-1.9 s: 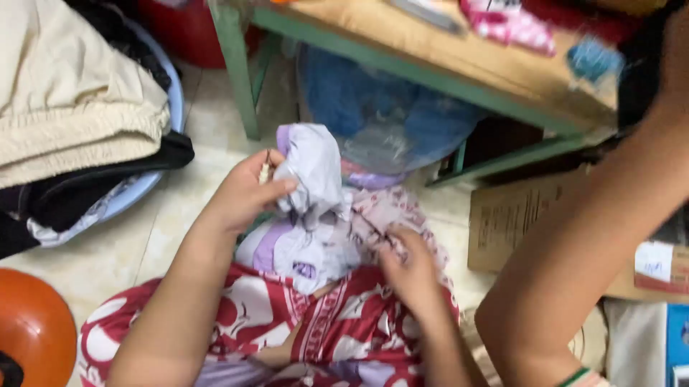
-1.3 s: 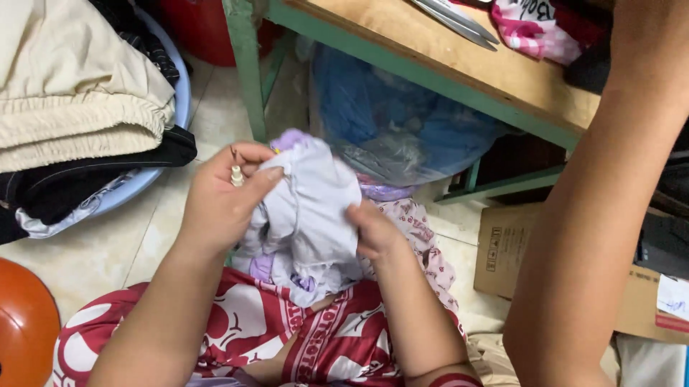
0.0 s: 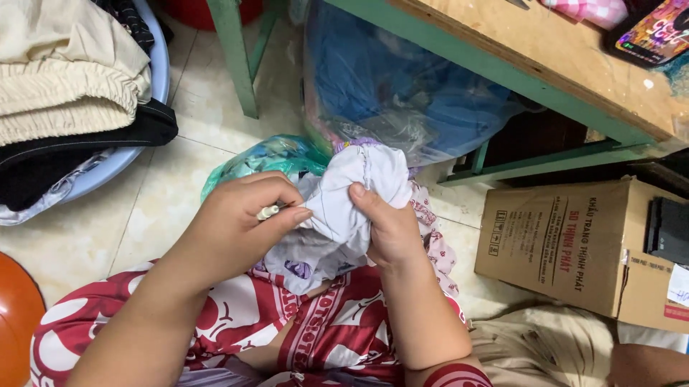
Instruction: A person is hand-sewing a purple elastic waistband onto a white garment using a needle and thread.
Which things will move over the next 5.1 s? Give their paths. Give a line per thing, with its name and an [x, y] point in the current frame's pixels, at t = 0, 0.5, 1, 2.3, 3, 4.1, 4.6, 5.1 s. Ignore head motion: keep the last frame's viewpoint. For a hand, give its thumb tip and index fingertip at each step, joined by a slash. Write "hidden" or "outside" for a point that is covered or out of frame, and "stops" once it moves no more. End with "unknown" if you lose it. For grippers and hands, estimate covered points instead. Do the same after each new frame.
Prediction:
white-handled seam ripper: [269, 212] [272, 204] [269, 214] [296, 212] [314, 205] [313, 199] [312, 226] hidden
left hand: [300, 211]/[303, 221] [308, 223]/[309, 192] [302, 219]/[296, 189] [288, 223]/[297, 203] [299, 217]/[305, 199] [299, 215]/[307, 195] [299, 244]/[308, 230] [285, 223]/[296, 201]
right hand: [356, 195]/[355, 168] [366, 215]/[339, 168] [342, 209]/[342, 173] [343, 218]/[341, 176] [343, 215]/[340, 178] [345, 211]/[340, 174] [344, 210]/[340, 174] [338, 199]/[330, 175]

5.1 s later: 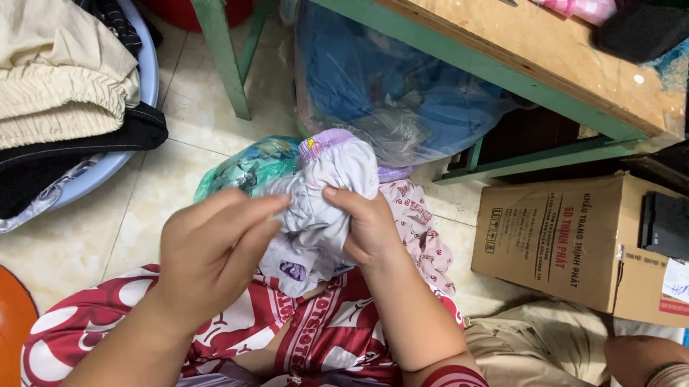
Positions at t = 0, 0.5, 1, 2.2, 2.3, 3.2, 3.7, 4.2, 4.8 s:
left hand: [276, 225]/[286, 201] [287, 213]/[297, 191] [286, 209]/[298, 190] [280, 210]/[286, 191] [287, 210]/[293, 191] [283, 223]/[296, 202] [245, 246]/[257, 222] [283, 216]/[295, 196] [283, 216]/[294, 196]
right hand: [331, 198]/[323, 174] [337, 209]/[328, 175] [338, 208]/[326, 174] [341, 200]/[323, 177] [335, 205]/[323, 174] [338, 213]/[333, 171] [339, 200]/[324, 171] [339, 209]/[328, 171] [337, 211]/[327, 169]

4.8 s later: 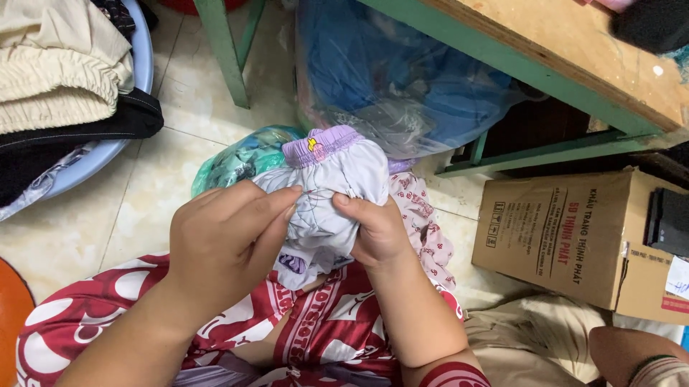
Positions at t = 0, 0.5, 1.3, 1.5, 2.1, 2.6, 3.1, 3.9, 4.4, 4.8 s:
white garment with purple waistband: [326, 196] [316, 197] [325, 195] [316, 192] [325, 192] [325, 195] [320, 196] [320, 193] [304, 209] [309, 201]
white-handled seam ripper: [305, 192] hidden hidden hidden [304, 188] [306, 189] hidden hidden [241, 168] [244, 190]
left hand: [285, 211]/[297, 191] [261, 268]/[263, 267] [287, 215]/[300, 195] [281, 277]/[283, 277] [283, 208]/[298, 187] [286, 208]/[299, 188] [280, 236]/[296, 225] [290, 227]/[306, 213] [264, 171]/[264, 157] [284, 190]/[272, 185]
right hand: [340, 207]/[330, 163] [341, 189]/[328, 165] [337, 204]/[328, 170] [339, 194]/[325, 168] [341, 206]/[331, 165] [341, 208]/[330, 164] [340, 200]/[325, 177] [335, 207]/[327, 168] [336, 209]/[328, 175] [314, 224]/[310, 172]

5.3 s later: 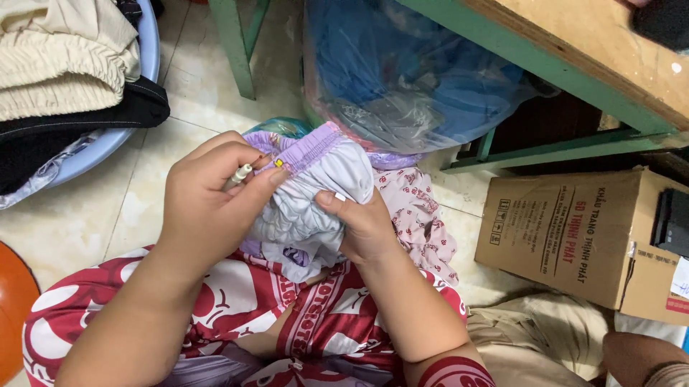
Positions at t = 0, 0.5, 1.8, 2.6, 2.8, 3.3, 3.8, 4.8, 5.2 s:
white garment with purple waistband: [310, 193] [332, 188] [332, 189] [332, 186] [332, 186] [319, 187] [332, 187] [312, 185] [306, 200]
white-handled seam ripper: [241, 174] [312, 190] [315, 189] [317, 189] [317, 188] [316, 188] [316, 187] [257, 175] [233, 170]
left hand: [280, 176]/[269, 173] [300, 204]/[309, 177] [295, 208]/[310, 185] [296, 209]/[312, 188] [298, 213]/[316, 190] [301, 326]/[331, 316] [293, 206]/[309, 186] [320, 267]/[335, 255] [256, 174]/[254, 161]
right hand: [322, 204]/[319, 161] [342, 198]/[342, 145] [334, 202]/[344, 150] [338, 198]/[342, 149] [335, 200]/[343, 150] [341, 189]/[341, 148] [338, 201]/[343, 153] [326, 196]/[325, 159] [335, 204]/[324, 165]

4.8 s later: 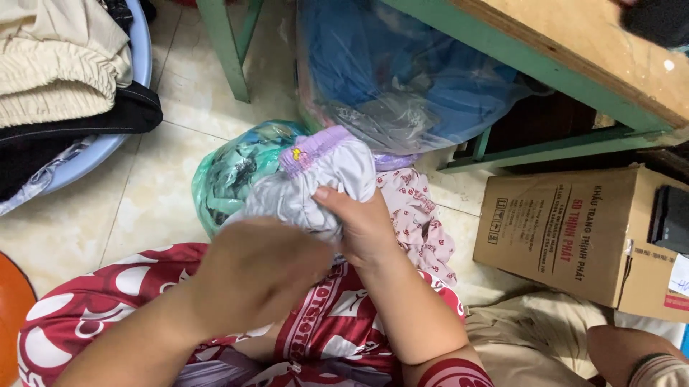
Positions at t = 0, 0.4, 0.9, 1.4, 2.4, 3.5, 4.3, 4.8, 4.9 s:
white garment with purple waistband: [309, 188] [303, 202] [310, 198] [306, 198] [324, 194] [321, 193] [323, 193] [314, 194] [316, 191]
white-handled seam ripper: [253, 179] [230, 174] [258, 202] [243, 195] hidden [303, 192] [304, 191] [295, 196] [293, 197]
left hand: [316, 269]/[331, 257] [252, 177]/[250, 164] [293, 194]/[281, 189] [284, 185]/[271, 166] [298, 217]/[299, 207] [286, 212]/[297, 188] [287, 207]/[299, 187] [234, 239]/[233, 231] [277, 214]/[282, 193]
right hand: [322, 199]/[322, 162] [331, 207]/[320, 168] [309, 231]/[304, 172] [318, 217]/[316, 168] [333, 210]/[329, 164] [332, 192]/[325, 158] [331, 203]/[326, 162] [335, 189]/[330, 157] [332, 193]/[324, 159]

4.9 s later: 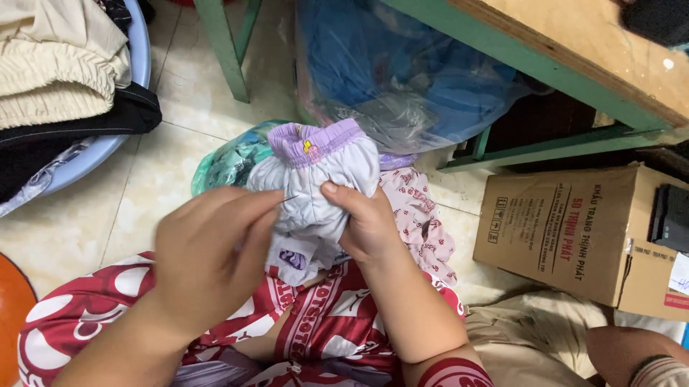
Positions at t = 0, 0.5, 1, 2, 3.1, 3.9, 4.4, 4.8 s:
white garment with purple waistband: [314, 191] [318, 191] [318, 191] [323, 194] [309, 203] [304, 204] [320, 197] [306, 198]
white-handled seam ripper: [289, 199] [300, 191] [297, 190] [309, 205] [237, 188] [238, 204] [269, 241] [247, 381]
left hand: [273, 216]/[277, 195] [281, 207]/[292, 190] [278, 208]/[290, 187] [290, 221]/[300, 206] [279, 182]/[268, 144] [282, 176]/[275, 172] [297, 215]/[294, 207] outside
right hand: [329, 194]/[321, 160] [328, 203]/[323, 159] [328, 203]/[323, 166] [331, 199]/[329, 162] [314, 202]/[318, 169] [304, 210]/[309, 177] [321, 211]/[315, 173] [336, 185]/[324, 162]

